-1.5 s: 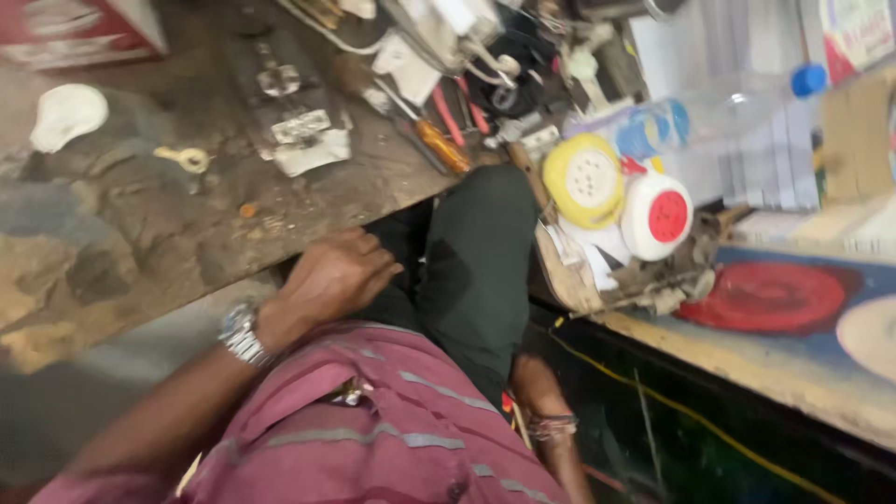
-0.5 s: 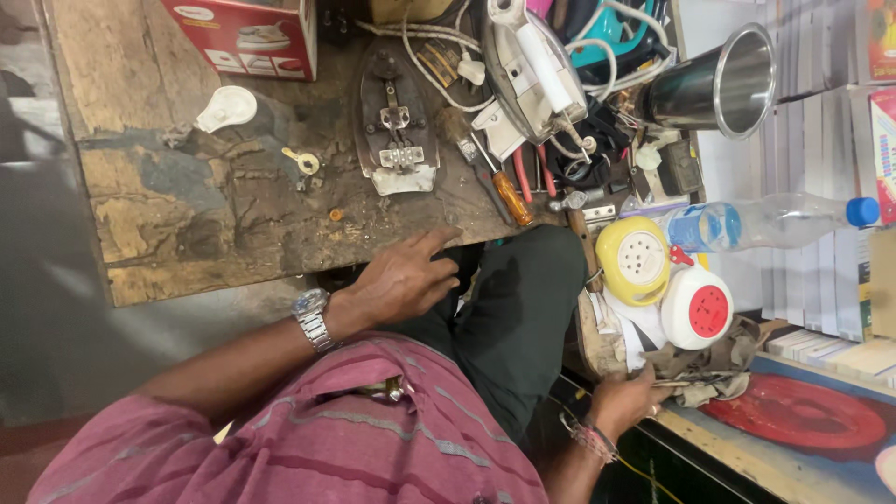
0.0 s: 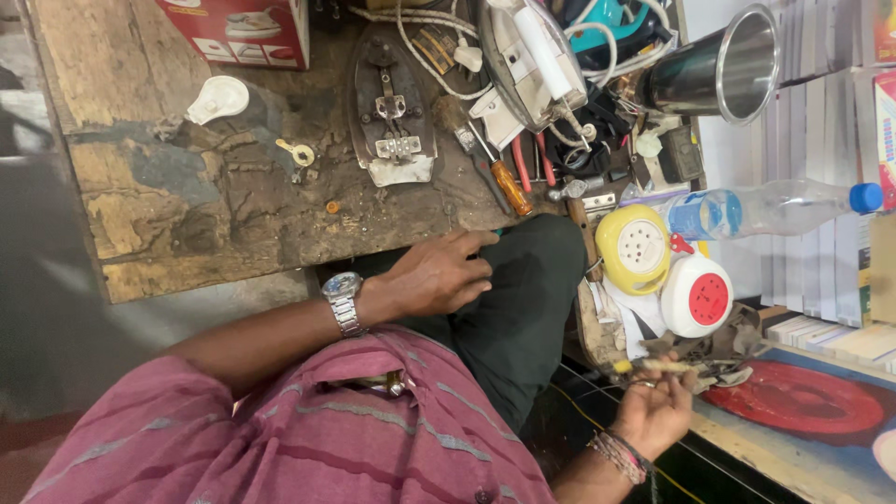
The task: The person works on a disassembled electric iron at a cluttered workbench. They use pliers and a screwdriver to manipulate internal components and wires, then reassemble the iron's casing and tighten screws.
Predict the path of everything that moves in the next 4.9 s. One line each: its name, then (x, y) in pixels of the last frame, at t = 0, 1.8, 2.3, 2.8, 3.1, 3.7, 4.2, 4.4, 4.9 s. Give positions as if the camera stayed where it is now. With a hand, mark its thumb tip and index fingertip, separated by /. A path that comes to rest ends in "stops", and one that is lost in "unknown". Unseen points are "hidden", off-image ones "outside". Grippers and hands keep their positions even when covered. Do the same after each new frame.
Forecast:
black test probe with wire lead: (672, 367) hidden hidden (441, 125) (457, 135) (408, 187) (436, 195) (437, 197) (444, 194)
black test probe with wire lead: (678, 371) hidden hidden (445, 122) (464, 133) (546, 184) (524, 198) stops
left hand: (482, 290)/(482, 276) (454, 102)/(469, 105) unknown
right hand: (678, 382)/(690, 371) outside outside unknown

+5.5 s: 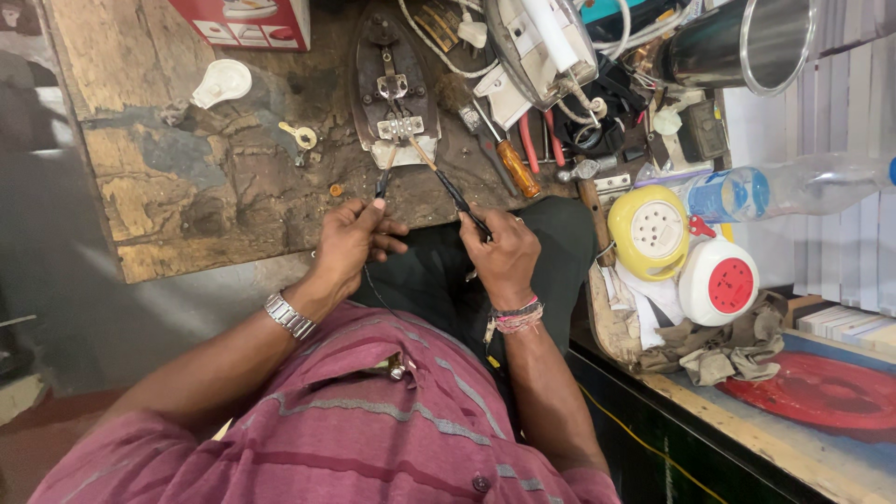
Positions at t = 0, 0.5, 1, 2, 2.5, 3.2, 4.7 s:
black test probe with wire lead: (382, 182) (386, 186) (468, 156) (464, 164) (463, 163) (391, 199) (396, 203)
black test probe with wire lead: (449, 186) (468, 166) (483, 148) (481, 156) (477, 155) (448, 201) (455, 206)
left hand: (379, 202)/(387, 214) (382, 204)/(392, 214) (442, 151)/(448, 142) (386, 41)/(381, 48) (419, 147)/(406, 150) (392, 218)/(399, 230) (398, 224)/(402, 239)
right hand: (465, 215)/(476, 210) (483, 200)/(488, 199) (476, 186)/(470, 188) (478, 191)/(475, 192) (473, 195)/(470, 196) (462, 224)/(472, 226) (469, 234)/(479, 240)

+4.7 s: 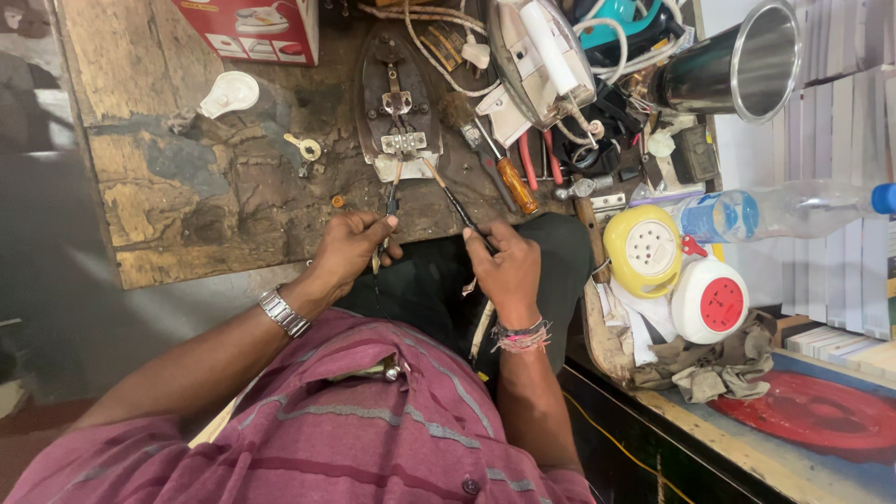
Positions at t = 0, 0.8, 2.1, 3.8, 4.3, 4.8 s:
black test probe with wire lead: (392, 199) (393, 198) (394, 199) (425, 186) (435, 146) (774, 313)
black test probe with wire lead: (454, 202) (460, 196) (440, 205) (441, 195) (447, 149) (784, 332)
left hand: (394, 221)/(397, 236) (394, 220)/(397, 235) (397, 218)/(400, 232) (478, 176)/(481, 165) (449, 176)/(443, 167) (770, 341)/(754, 309)
right hand: (468, 231)/(477, 237) (466, 220)/(478, 229) (451, 237)/(463, 242) outside unknown

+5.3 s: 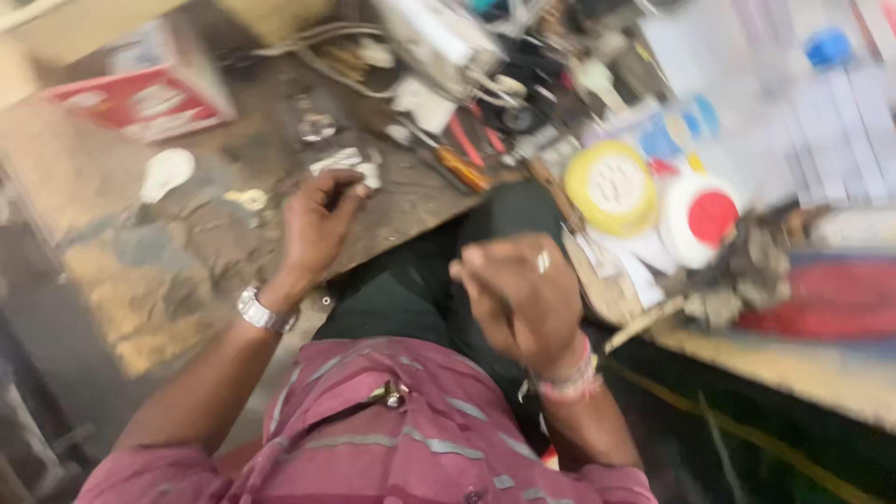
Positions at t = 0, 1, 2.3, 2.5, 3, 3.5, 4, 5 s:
left hand: (365, 191)/(363, 182) (304, 69)/(291, 82) (304, 116)/(298, 116) (312, 146)/(307, 139) (310, 150)/(306, 145) (331, 208)/(321, 193) (349, 215)/(333, 206) (354, 211)/(339, 212)
right hand: (469, 261)/(476, 250) (428, 134)/(424, 125) (428, 139)/(423, 130) (428, 141)/(424, 133) (433, 143)/(427, 135) (410, 179)/(406, 161) (394, 200)/(382, 177) (391, 196)/(382, 177)

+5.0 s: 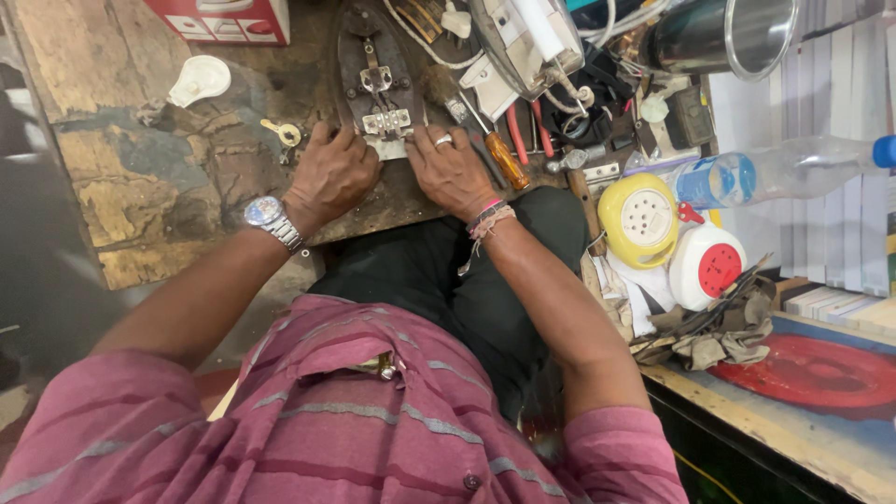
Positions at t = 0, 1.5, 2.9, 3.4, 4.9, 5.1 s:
cream key-shaped plastic lever: (287, 133) (287, 133) (287, 133) (288, 149) (400, 124) (402, 120)
left hand: (375, 165)/(360, 161) (370, 190)/(360, 179) (160, 93)/(161, 88) (287, 148)/(285, 139) (394, 129)/(398, 124) (393, 122)/(393, 115)
right hand: (417, 160)/(412, 139) (444, 147)/(437, 128) (476, 124)/(475, 115) (471, 129)/(472, 121) (414, 132)/(415, 119) (409, 137)/(411, 121)

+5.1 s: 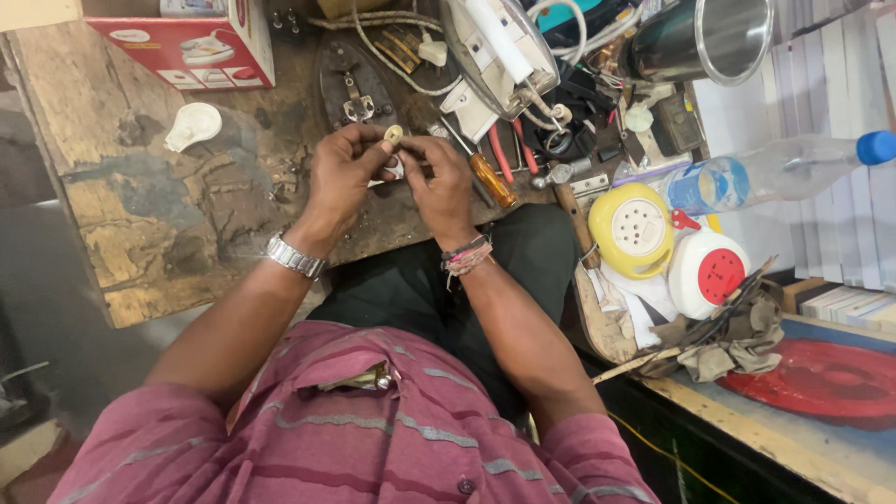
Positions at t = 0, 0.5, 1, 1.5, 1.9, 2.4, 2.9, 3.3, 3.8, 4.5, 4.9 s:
cream key-shaped plastic lever: (393, 136) (316, 156) (278, 139) (272, 165) stops
small metal clip: hidden hidden hidden (399, 165) (402, 158) (248, 130) (259, 115) hidden hidden hidden hidden
left hand: (388, 139)/(389, 132) (314, 164)/(312, 159) (276, 146)/(267, 143) (388, 168)/(393, 171) (385, 165)/(386, 151) (247, 133)/(242, 124) (248, 123)/(244, 125) (299, 130)/(293, 134) (301, 153)/(292, 149) (196, 116)/(188, 115) (89, 96)/(95, 93)
right hand: (404, 152)/(405, 137) (418, 237)/(423, 217) (410, 208)/(407, 192) (408, 178)/(409, 165) (411, 173)/(415, 144) (416, 176)/(415, 160) (421, 178)/(420, 165) stops

